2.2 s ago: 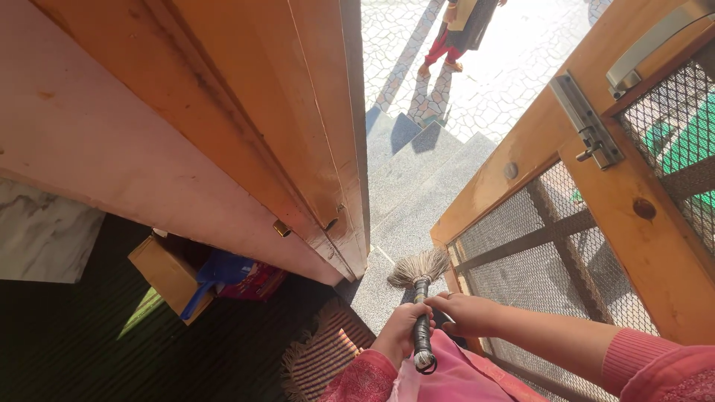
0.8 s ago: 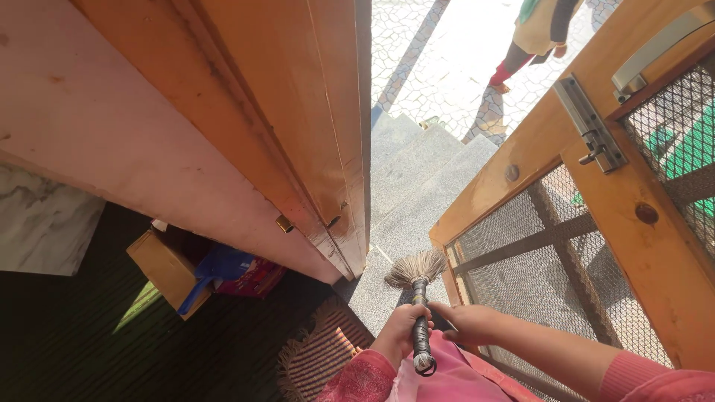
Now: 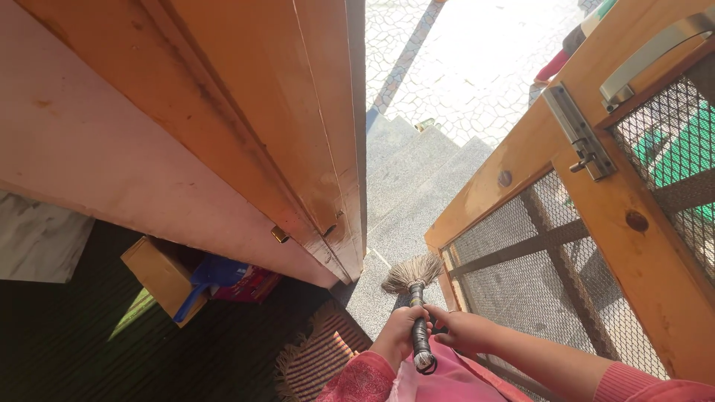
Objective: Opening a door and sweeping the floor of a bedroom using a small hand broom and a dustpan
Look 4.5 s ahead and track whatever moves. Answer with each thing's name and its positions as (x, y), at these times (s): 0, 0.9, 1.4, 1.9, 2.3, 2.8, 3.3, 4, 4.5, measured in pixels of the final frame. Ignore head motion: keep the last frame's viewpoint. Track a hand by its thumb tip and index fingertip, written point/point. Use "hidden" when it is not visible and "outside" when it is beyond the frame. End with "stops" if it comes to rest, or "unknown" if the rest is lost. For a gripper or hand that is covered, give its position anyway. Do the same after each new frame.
right hand: (435, 340)/(422, 310) (452, 248)/(449, 227) (571, 173)/(564, 166) (560, 170)/(561, 156) (571, 166)/(560, 153) (578, 162)/(560, 159) (576, 161)/(560, 158) (573, 160)/(558, 162) (568, 164)/(556, 155)

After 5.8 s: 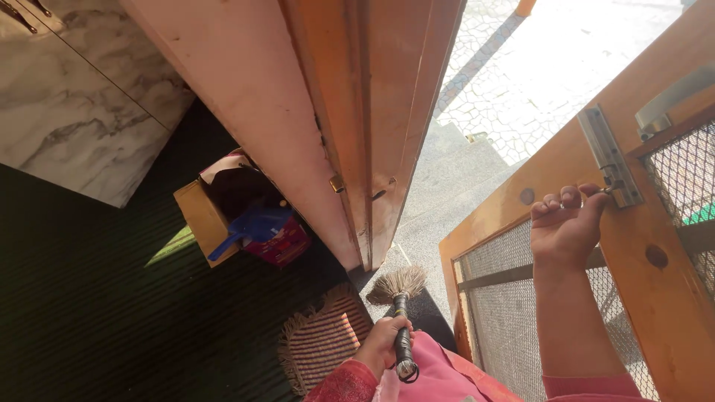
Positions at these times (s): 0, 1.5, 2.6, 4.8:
small hand broom with black handle: (400, 309) (401, 309) (405, 304) (296, 351)
wooden door with mesh screen: (626, 262) (643, 276) (644, 273) (482, 290)
left hand: (409, 325)/(408, 324) (407, 327)/(405, 325) (411, 323)/(409, 322) (309, 364)/(308, 364)
right hand: (606, 191)/(584, 192) (617, 195)/(597, 184) (620, 194)/(595, 182) (446, 247)/(448, 245)

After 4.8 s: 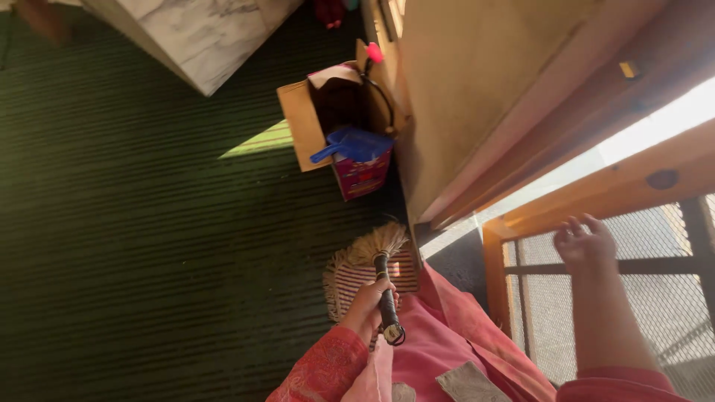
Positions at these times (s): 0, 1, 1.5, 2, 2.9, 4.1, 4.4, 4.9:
small hand broom with black handle: (382, 271) (256, 251) (232, 247) (218, 228) (77, 272) outside outside outside
blue plastic dustpan: (355, 145) (355, 145) (359, 146) (330, 130) (94, 162) outside outside outside
wooden door with mesh screen: (631, 268) (497, 230) hidden hidden hidden hidden hidden hidden
left hand: (393, 287)/(391, 287) (264, 260)/(266, 263) (239, 257)/(242, 258) (225, 236)/(229, 236) (83, 277)/(89, 276) outside outside outside
right hand: (581, 218)/(580, 217) (344, 179)/(346, 188) (345, 165)/(346, 168) (320, 168)/(318, 172) (142, 199)/(149, 200) outside outside outside

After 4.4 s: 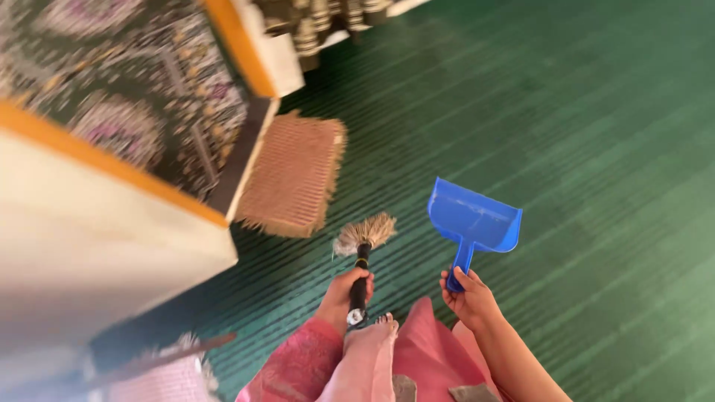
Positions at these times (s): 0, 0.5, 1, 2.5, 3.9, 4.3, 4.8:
small hand broom with black handle: (362, 260) (290, 250) (281, 262) (200, 119) outside outside outside
blue plastic dustpan: (473, 222) (322, 152) (270, 156) (229, 63) outside outside outside
left hand: (367, 274)/(369, 277) (299, 252)/(305, 253) (287, 266)/(297, 265) (204, 121)/(211, 125) outside/(4, 19) outside outside
right hand: (456, 269)/(454, 270) (352, 195)/(350, 196) (309, 187)/(308, 189) (270, 102)/(271, 106) outside (19, 7)/(24, 8) outside

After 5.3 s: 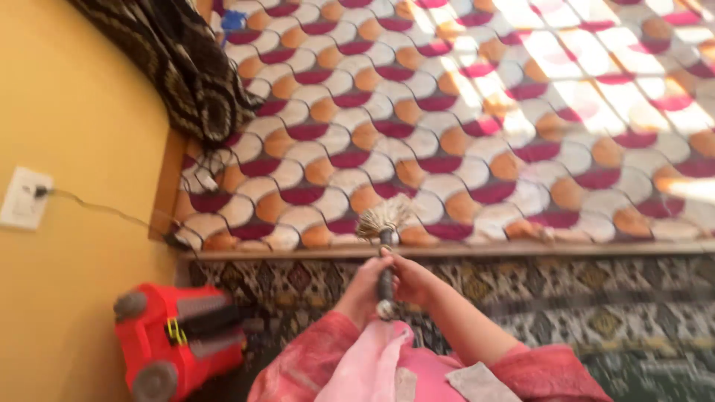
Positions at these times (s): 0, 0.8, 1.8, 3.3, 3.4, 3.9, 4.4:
small hand broom with black handle: (385, 246) (383, 32) outside outside outside outside outside
left hand: (391, 259)/(389, 261) (295, 52)/(300, 56) outside outside outside outside outside
right hand: (383, 259)/(381, 267) (380, 44)/(383, 49) outside outside outside outside outside

